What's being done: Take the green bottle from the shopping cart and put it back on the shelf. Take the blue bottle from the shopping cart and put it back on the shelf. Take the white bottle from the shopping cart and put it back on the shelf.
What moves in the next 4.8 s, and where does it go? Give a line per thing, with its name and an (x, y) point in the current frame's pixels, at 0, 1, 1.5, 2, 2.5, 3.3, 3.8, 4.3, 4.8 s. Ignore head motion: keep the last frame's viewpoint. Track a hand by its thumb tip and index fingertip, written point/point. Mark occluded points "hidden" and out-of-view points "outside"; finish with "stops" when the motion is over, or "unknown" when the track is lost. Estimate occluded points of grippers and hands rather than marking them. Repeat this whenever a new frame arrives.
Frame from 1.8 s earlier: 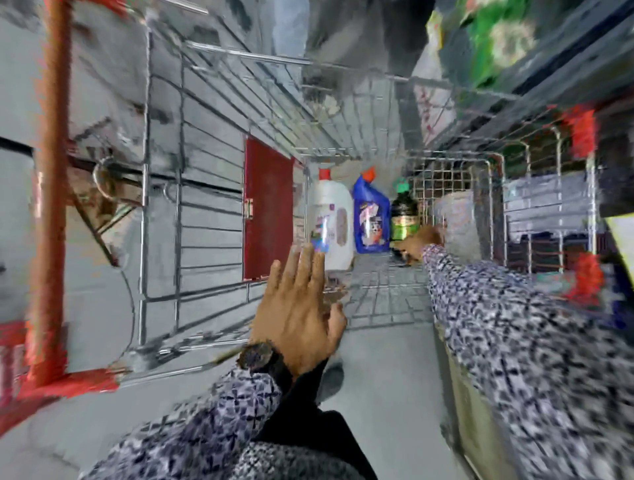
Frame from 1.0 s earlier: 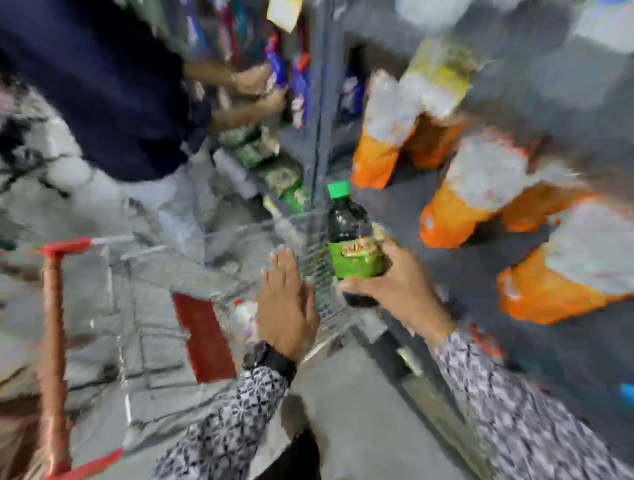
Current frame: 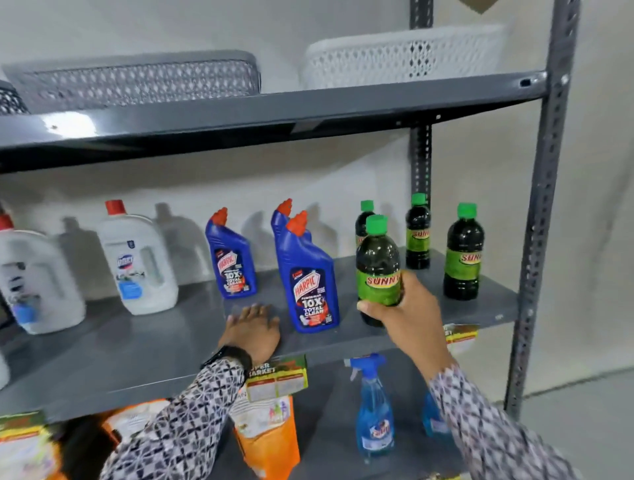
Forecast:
dark Sunny bottle with green cap and label: (377, 272) hidden hidden hidden hidden (372, 259) stops
blue Harpic bottle: outside outside outside outside outside (248, 362) (217, 281) stops
left hand: (273, 321)/(269, 312) outside outside outside outside (222, 391)/(227, 344) (204, 306)/(203, 286) outside outside
right hand: (358, 308)/(380, 283) outside outside outside outside (276, 409)/(277, 350) (232, 307)/(238, 289) outside/(39, 479) outside

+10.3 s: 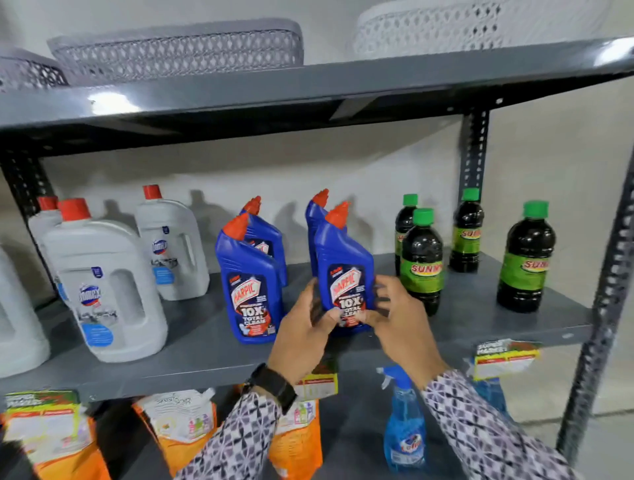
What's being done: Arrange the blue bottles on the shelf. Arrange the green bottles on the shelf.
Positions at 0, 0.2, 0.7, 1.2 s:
dark Sunny bottle with green cap and label: (421, 264) (421, 264) (421, 261) (444, 264)
left hand: (337, 312)/(326, 277) (335, 309)/(329, 285) (433, 275)/(406, 247) (445, 284)/(428, 254)
right hand: (356, 316)/(368, 282) (349, 315)/(364, 285) (425, 301)/(432, 263) (455, 301)/(455, 263)

